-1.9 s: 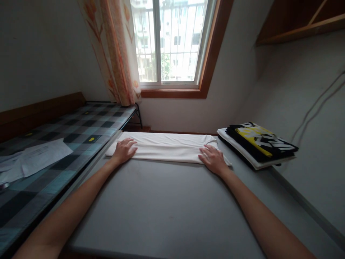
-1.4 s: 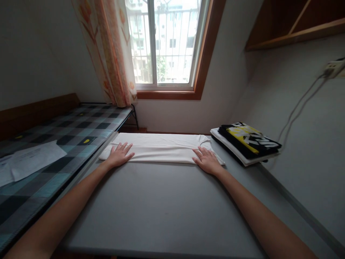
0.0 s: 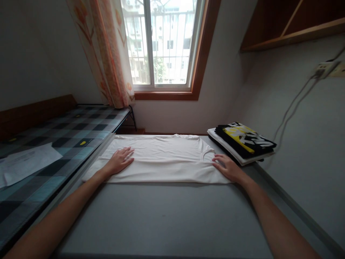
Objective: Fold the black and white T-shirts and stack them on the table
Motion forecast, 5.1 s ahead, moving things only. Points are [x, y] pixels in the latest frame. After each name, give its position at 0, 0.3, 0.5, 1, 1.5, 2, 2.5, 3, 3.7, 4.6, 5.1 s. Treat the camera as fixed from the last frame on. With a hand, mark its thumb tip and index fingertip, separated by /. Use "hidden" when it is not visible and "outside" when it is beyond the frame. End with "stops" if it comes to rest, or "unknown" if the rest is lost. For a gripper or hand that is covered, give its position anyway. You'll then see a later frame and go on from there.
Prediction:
white T-shirt: [161, 158] [161, 158] [161, 159] [160, 159] [162, 165] stops
left hand: [133, 158]/[134, 151] [131, 157]/[132, 151] [123, 155]/[122, 150] unknown
right hand: [213, 162]/[211, 160] [214, 162]/[212, 158] [212, 161]/[208, 155] [206, 165]/[203, 157] [211, 173]/[208, 167] [195, 139]/[194, 139] [187, 136]/[188, 136] [188, 132]/[187, 129] [188, 136]/[188, 133] unknown

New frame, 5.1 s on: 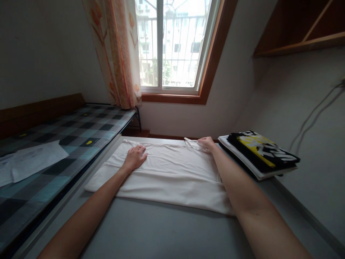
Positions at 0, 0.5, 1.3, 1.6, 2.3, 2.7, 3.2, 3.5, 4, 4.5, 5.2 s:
left hand: [146, 154]/[147, 150] [146, 153]/[147, 150] [160, 149]/[160, 147] [182, 148]/[181, 145] [190, 147]/[189, 144] [191, 147]/[189, 146] [188, 150]/[189, 147] [187, 150]/[188, 147] [189, 152]/[189, 150] [186, 157]/[190, 148] [183, 151]/[184, 150]

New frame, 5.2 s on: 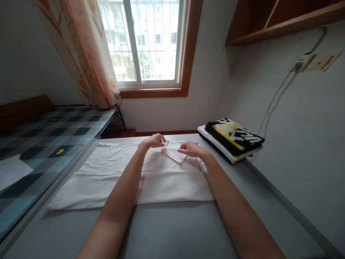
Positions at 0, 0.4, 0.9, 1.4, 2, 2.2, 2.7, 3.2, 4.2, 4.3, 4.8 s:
left hand: [163, 146]/[165, 145] [168, 146]/[170, 146] [143, 143]/[145, 144] [111, 146]/[115, 144] [88, 164]/[92, 163] [82, 173]/[86, 173] [83, 172]/[89, 171] [134, 173]/[138, 170] [116, 171]/[118, 171] [101, 171]/[104, 170] [79, 179]/[87, 174]
right hand: [178, 151]/[181, 155] [188, 146]/[186, 144] [192, 144]/[191, 141] [194, 144]/[192, 143] [208, 161]/[205, 162] [209, 167]/[206, 168] [210, 171]/[207, 171] [214, 165]/[208, 165] [180, 158]/[183, 151] [180, 158]/[183, 152] [175, 166]/[175, 160]

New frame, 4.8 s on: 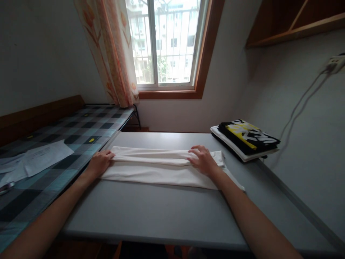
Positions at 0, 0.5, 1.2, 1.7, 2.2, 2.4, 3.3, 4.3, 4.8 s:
white T-shirt: [165, 167] [164, 167] [165, 167] [163, 163] [163, 155] [163, 155] [163, 155] [166, 155] [177, 154]
left hand: [110, 159]/[115, 158] [108, 161]/[112, 158] [147, 159]/[149, 151] [141, 158]/[139, 148] [140, 149]/[138, 142] [130, 146]/[130, 141] [116, 148]/[108, 150] [127, 141]/[127, 136] [159, 150]/[154, 150]
right hand: [188, 158]/[188, 154] [185, 165]/[182, 167] [185, 164]/[184, 154] [200, 157]/[201, 150] [199, 148]/[198, 143] [201, 147]/[201, 144] stops

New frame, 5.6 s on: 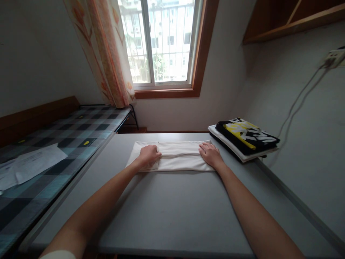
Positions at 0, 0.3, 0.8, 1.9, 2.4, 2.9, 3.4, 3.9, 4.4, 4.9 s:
white T-shirt: [175, 156] [175, 156] [175, 156] [175, 156] [161, 157] [162, 158] [162, 158] [160, 157] stops
left hand: [159, 153]/[155, 155] [157, 148]/[156, 147] [160, 156]/[160, 147] [160, 156]/[160, 148] [160, 156]/[160, 148] [160, 155]/[160, 148] [160, 155]/[159, 148] [167, 160]/[165, 157] [171, 168]/[171, 167] [168, 167]/[169, 168]
right hand: [200, 148]/[199, 146] [194, 148]/[194, 143] [193, 150]/[194, 146] [209, 149]/[210, 144] [171, 143]/[171, 140] [174, 143]/[171, 141] [166, 142]/[167, 143] [164, 142]/[164, 141] stops

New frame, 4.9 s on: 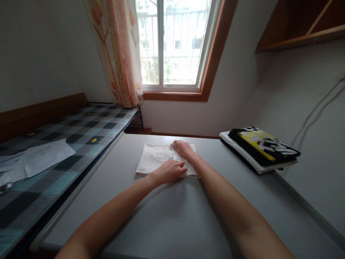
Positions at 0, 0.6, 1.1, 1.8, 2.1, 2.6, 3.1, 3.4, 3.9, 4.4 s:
white T-shirt: [170, 160] [171, 161] [171, 161] [170, 160] [177, 161] [186, 162] [177, 161] [177, 161] [182, 158] [181, 157]
left hand: [180, 172]/[181, 174] [183, 171]/[183, 158] [176, 159]/[174, 155] [169, 159]/[167, 162] [174, 159]/[172, 162] [172, 145]/[174, 150] [170, 153]/[165, 144] [168, 155]/[167, 146] [170, 156]/[169, 157] [176, 164]/[181, 154]
right hand: [174, 145]/[173, 144] [182, 156]/[181, 149] [189, 157]/[188, 150] [193, 156]/[197, 155] [197, 154]/[201, 152] [207, 147]/[202, 143] [181, 167]/[179, 155] [180, 169]/[177, 156] [198, 160]/[191, 157] [181, 169]/[180, 154]

